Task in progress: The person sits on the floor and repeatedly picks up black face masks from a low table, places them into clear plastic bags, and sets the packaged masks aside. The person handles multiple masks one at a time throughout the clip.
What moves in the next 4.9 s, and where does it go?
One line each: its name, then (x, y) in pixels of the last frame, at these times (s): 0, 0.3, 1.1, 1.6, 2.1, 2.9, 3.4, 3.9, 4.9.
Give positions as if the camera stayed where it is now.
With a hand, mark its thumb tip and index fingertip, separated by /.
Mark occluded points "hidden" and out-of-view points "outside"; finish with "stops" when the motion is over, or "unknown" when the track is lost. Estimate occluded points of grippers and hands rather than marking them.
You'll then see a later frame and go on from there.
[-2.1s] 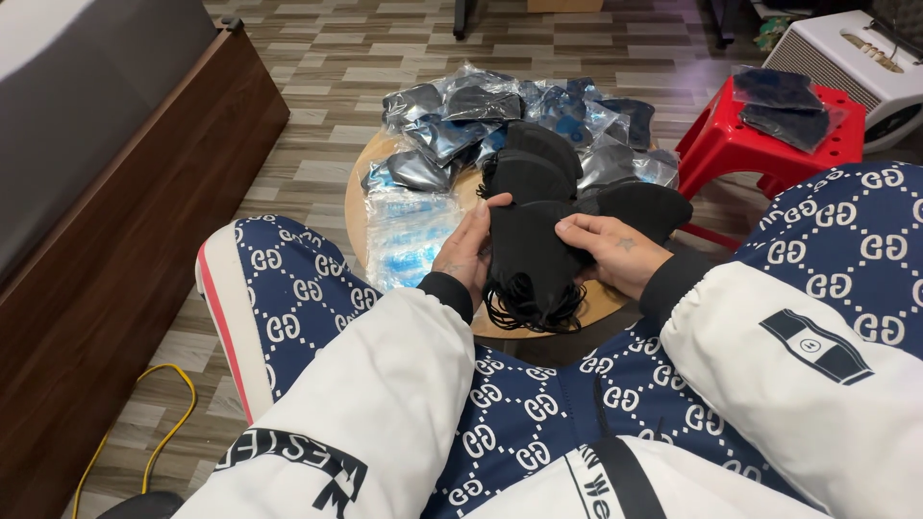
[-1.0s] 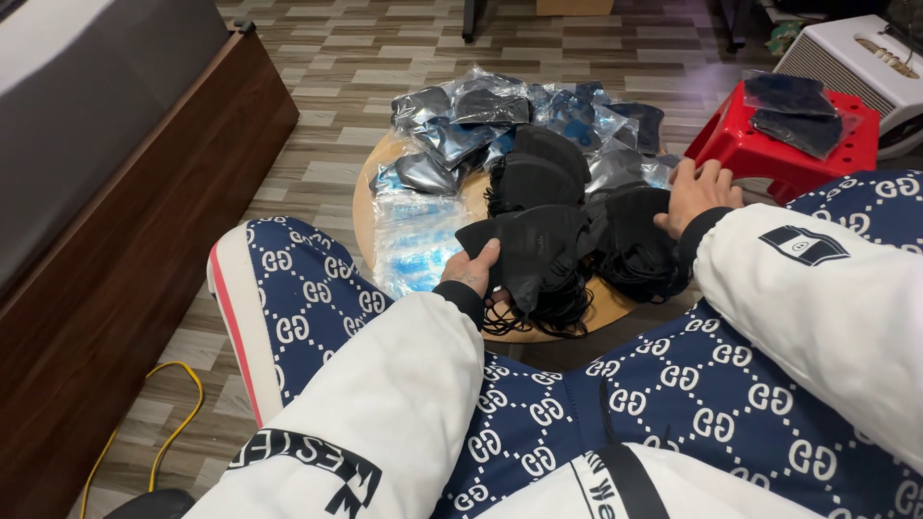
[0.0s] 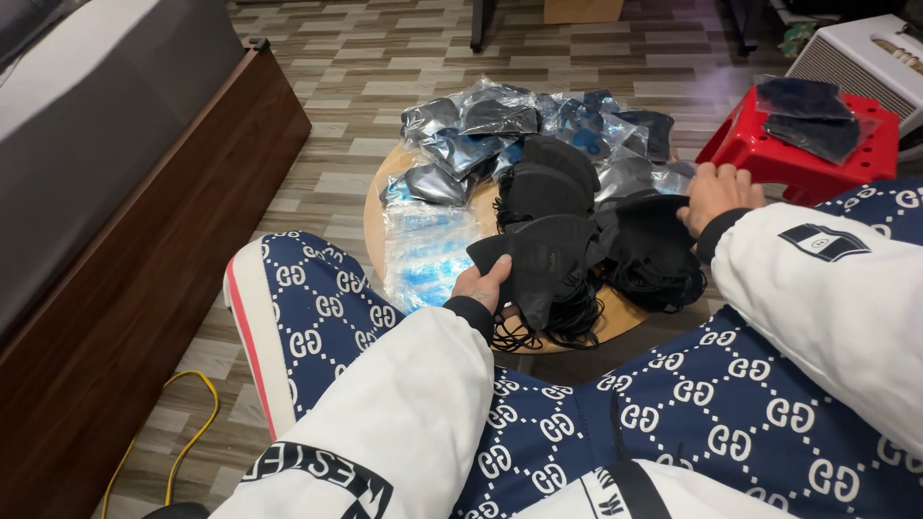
black face mask: (652, 231) (661, 221) (556, 271) (557, 271) hidden hidden hidden hidden hidden
left hand: (506, 256)/(508, 266) (514, 254)/(500, 263) (539, 246)/(540, 268) (534, 223)/(520, 259) (494, 215)/(515, 204) (529, 248)/(518, 258) (519, 246)/(504, 257) (518, 248)/(504, 257) (504, 248)/(510, 254)
right hand: (679, 215)/(703, 184) (685, 190)/(687, 178) (580, 250)/(587, 234) (580, 254)/(584, 237) (580, 241)/(570, 251) (577, 243)/(574, 242) (665, 228)/(677, 206) (677, 238)/(697, 202) (694, 188)/(687, 186)

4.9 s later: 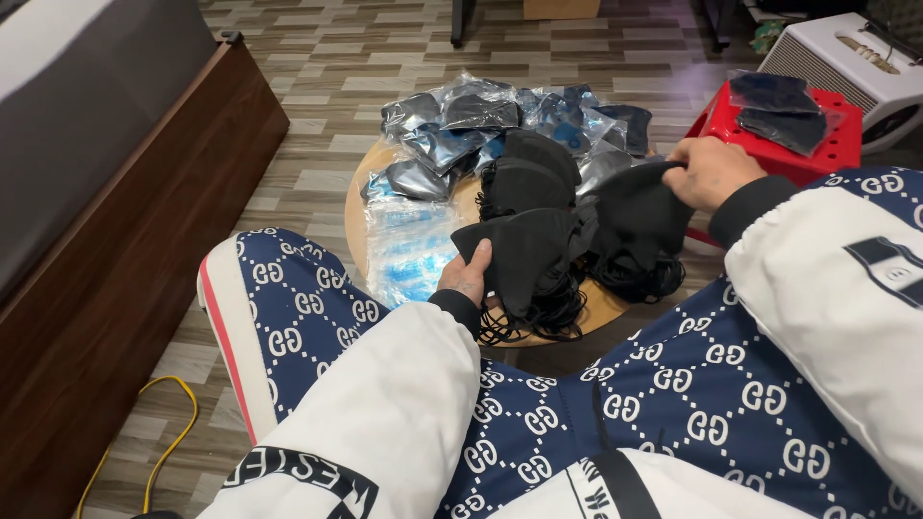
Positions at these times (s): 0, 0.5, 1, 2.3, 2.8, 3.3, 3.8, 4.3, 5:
black face mask: (637, 211) (532, 257) (534, 265) hidden hidden hidden hidden hidden hidden
black face mask: hidden hidden (633, 219) (633, 219) (633, 219) (633, 219) (626, 223) (619, 221) (528, 264)
left hand: (485, 239)/(491, 246) (502, 238)/(501, 243) (513, 211)/(508, 245) (509, 242)/(500, 253) (499, 240)/(488, 250) (500, 242)/(497, 250) (494, 242)/(501, 251) (487, 236)/(484, 245) (510, 243)/(508, 244)
right hand: (669, 176)/(662, 175) (550, 245)/(554, 229) (556, 243)/(563, 232) (560, 229)/(562, 234) (644, 221)/(661, 194) (649, 226)/(669, 193) (668, 201)/(669, 194) (646, 182)/(636, 178) (557, 241)/(563, 237)

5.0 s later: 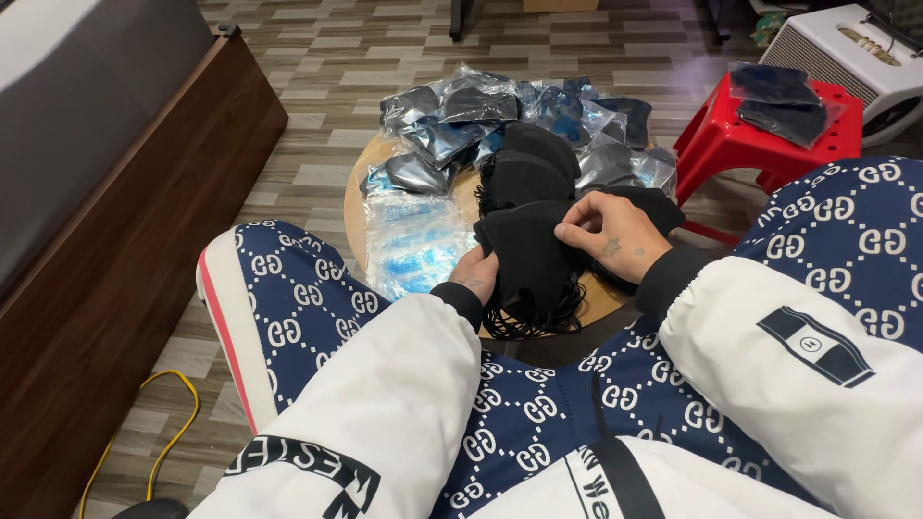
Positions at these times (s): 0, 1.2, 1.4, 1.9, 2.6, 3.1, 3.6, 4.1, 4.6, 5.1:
black face mask: hidden (627, 213) (627, 213) (627, 213) (627, 213) (618, 215) (632, 194) (549, 268) (530, 252) (536, 252)
left hand: (510, 235)/(508, 237) (486, 203)/(510, 195) (508, 210)/(521, 221) (496, 235)/(487, 246) (492, 240)/(490, 245) (492, 241)/(495, 245) (501, 238)/(484, 245) (494, 234)/(486, 238) (510, 238)/(508, 238) (509, 223)/(500, 240)
right hand: (557, 233)/(564, 229) (551, 227)/(546, 246) (552, 220)/(550, 237) (599, 213)/(602, 206) (640, 221)/(660, 186) (653, 201)/(658, 199) (671, 155)/(662, 155) (565, 230)/(551, 236) (552, 229)/(560, 223) (551, 222)/(556, 217)

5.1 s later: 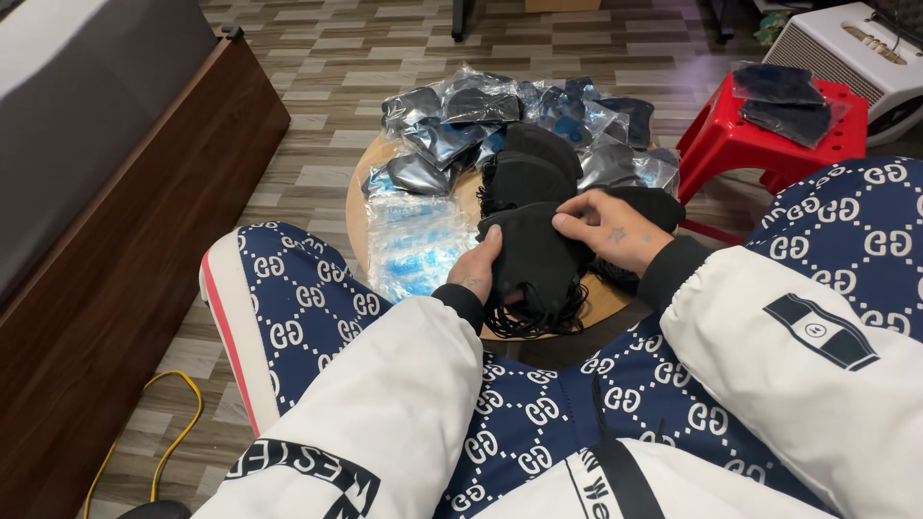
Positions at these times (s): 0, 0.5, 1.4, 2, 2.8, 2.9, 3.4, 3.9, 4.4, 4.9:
stack of black face masks: (534, 252) (530, 250) (519, 248) (519, 251) (513, 246) (512, 247) (524, 249) stops
black face mask: (649, 206) (649, 206) (649, 206) (649, 206) (606, 220) (548, 246) (526, 247) (532, 248) hidden hidden
left hand: (510, 223)/(502, 240) (482, 202)/(498, 187) (494, 234)/(482, 246) (489, 238)/(491, 247) (490, 231)/(480, 240) (501, 230)/(485, 241) (514, 236)/(507, 240) (511, 219)/(506, 239) (483, 202)/(503, 190) (478, 199)/(508, 192)
right hand: (552, 222)/(558, 217) (547, 213)/(536, 230) (631, 205)/(641, 186) (642, 215)/(668, 180) (629, 188)/(625, 190) (587, 212)/(579, 214) (558, 239)/(568, 233) (554, 227)/(556, 226) (553, 223)/(542, 237) (554, 221)/(544, 234)

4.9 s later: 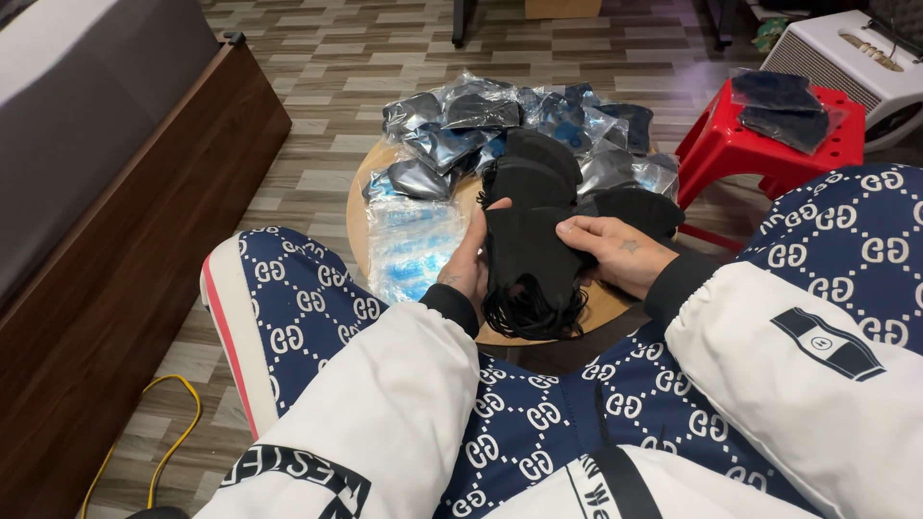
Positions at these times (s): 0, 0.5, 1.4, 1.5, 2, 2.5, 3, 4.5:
stack of black face masks: (532, 257) (519, 256) (522, 257) (521, 258) (512, 254) (531, 258) (537, 258) (549, 236)
black face mask: (642, 211) (642, 211) (616, 215) (621, 211) hidden (540, 261) (542, 262) hidden
left hand: (480, 206)/(509, 200) (501, 243)/(483, 257) (492, 247)/(493, 255) (491, 247)/(492, 254) (509, 233)/(491, 246) (521, 242)/(518, 252) (528, 224)/(506, 247) (488, 237)/(475, 242)
right hand: (555, 228)/(545, 241) (607, 217)/(614, 208) (650, 203)/(657, 196) (651, 193)/(655, 187) (584, 211)/(572, 208) (557, 239)/(564, 230) stops

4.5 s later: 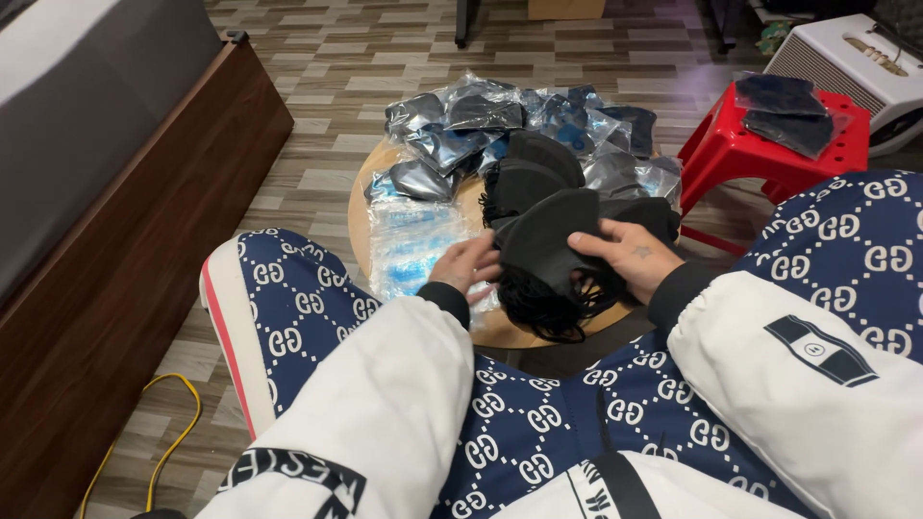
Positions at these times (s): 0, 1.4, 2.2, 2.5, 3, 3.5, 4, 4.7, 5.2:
stack of black face masks: (552, 241) (569, 233) (603, 178) (586, 196) (590, 245) (563, 255) (556, 233) (517, 225) (534, 205)
clear plastic bag: (414, 248) (447, 279) (521, 264) (531, 253) (537, 263) (545, 258) (556, 232) (528, 218) (535, 196)
left hand: (491, 240)/(478, 244) (436, 244)/(425, 247) (509, 243)/(497, 239) (520, 251)/(510, 242) (547, 255)/(532, 235) (558, 249)/(554, 225) (518, 233)/(509, 220) (491, 212)/(460, 212) (492, 215)/(492, 213)
right hand: (563, 238)/(564, 234) (576, 228)/(585, 225) (615, 180)/(617, 168) (596, 196)/(594, 182) (579, 245)/(562, 233) (575, 259)/(561, 259) (589, 230)/(583, 236) (615, 194)/(606, 199) (551, 247)/(575, 240)

